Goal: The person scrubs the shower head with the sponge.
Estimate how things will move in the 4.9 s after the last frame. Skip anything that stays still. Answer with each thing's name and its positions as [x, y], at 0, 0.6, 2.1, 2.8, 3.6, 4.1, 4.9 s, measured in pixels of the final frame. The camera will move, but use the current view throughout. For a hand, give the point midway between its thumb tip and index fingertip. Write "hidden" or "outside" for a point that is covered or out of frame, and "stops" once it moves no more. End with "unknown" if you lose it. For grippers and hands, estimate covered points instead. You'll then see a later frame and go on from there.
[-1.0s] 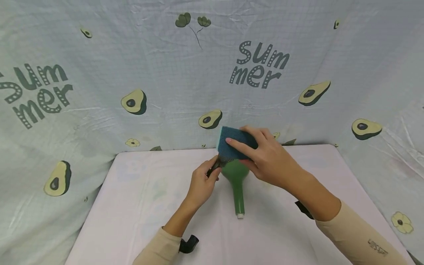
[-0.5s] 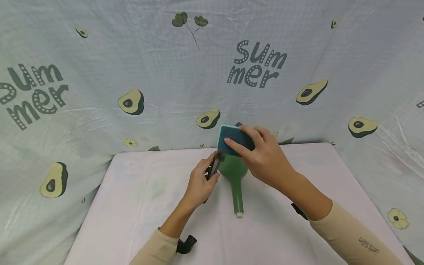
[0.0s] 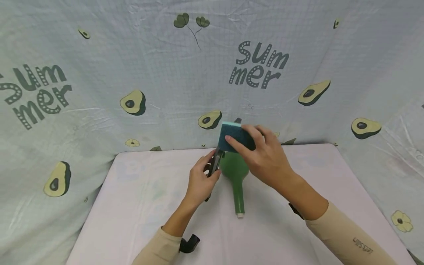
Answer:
gray shower head: [218, 156] [218, 141] [216, 143] [215, 145] [209, 147] [211, 148] [213, 149]
blue and teal sponge: [236, 138] [219, 160] [230, 156] [234, 157] [227, 188] [221, 169] [223, 168]
left hand: [216, 160] [210, 160] [207, 144] [207, 141] [200, 139] [202, 141] [205, 139]
right hand: [232, 147] [217, 168] [225, 164] [229, 165] [223, 194] [218, 177] [219, 176]

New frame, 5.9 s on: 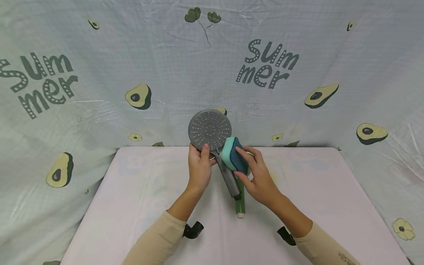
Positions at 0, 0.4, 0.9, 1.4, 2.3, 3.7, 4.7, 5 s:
gray shower head: [215, 145] [208, 140] [209, 141] [207, 142] [207, 143] [213, 152] [224, 151] [223, 152]
blue and teal sponge: [235, 156] [240, 185] [223, 194] [239, 187] [239, 186] [249, 180] [242, 154] [233, 180]
left hand: [203, 140] [197, 134] [197, 135] [193, 136] [194, 136] [212, 147] [222, 153] [218, 149]
right hand: [232, 162] [238, 187] [219, 204] [237, 192] [236, 192] [245, 186] [238, 161] [229, 187]

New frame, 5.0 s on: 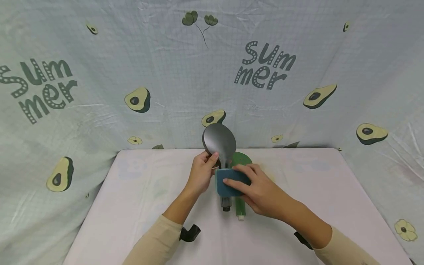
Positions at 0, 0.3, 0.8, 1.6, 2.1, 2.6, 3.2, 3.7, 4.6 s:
gray shower head: [223, 153] [219, 152] [218, 147] [220, 147] [216, 145] [212, 143] [218, 143] [210, 139] [211, 142]
blue and teal sponge: [233, 182] [233, 184] [231, 168] [230, 167] [228, 179] [227, 195] [234, 151] [237, 184] [237, 179]
left hand: [217, 151] [214, 148] [213, 146] [215, 146] [213, 143] [206, 140] [212, 146] [202, 135] [202, 136]
right hand: [229, 189] [229, 190] [228, 175] [229, 175] [227, 184] [227, 200] [232, 155] [236, 183] [235, 184]

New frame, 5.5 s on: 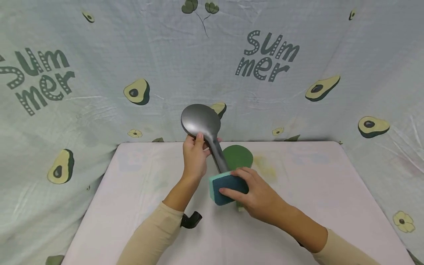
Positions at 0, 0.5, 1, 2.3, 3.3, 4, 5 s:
gray shower head: [208, 134] [209, 134] [208, 134] [221, 142] [214, 142] [197, 150] [175, 168]
blue and teal sponge: [229, 188] [239, 181] [227, 193] [235, 163] [232, 184] [259, 168] [281, 162]
left hand: [201, 129] [200, 127] [199, 128] [212, 138] [206, 135] [188, 145] [167, 164]
right hand: [226, 195] [236, 188] [225, 199] [232, 171] [232, 189] [257, 172] [275, 166]

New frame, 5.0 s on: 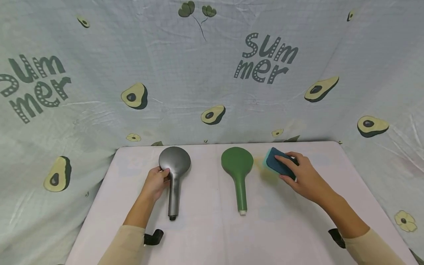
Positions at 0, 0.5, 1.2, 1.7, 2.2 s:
blue and teal sponge: [281, 163] [295, 159] [300, 158] [299, 160] [300, 163]
left hand: [167, 167] [166, 171] [161, 171] [159, 171] [155, 169]
right hand: [275, 168] [291, 162] [298, 159] [297, 161] [298, 166]

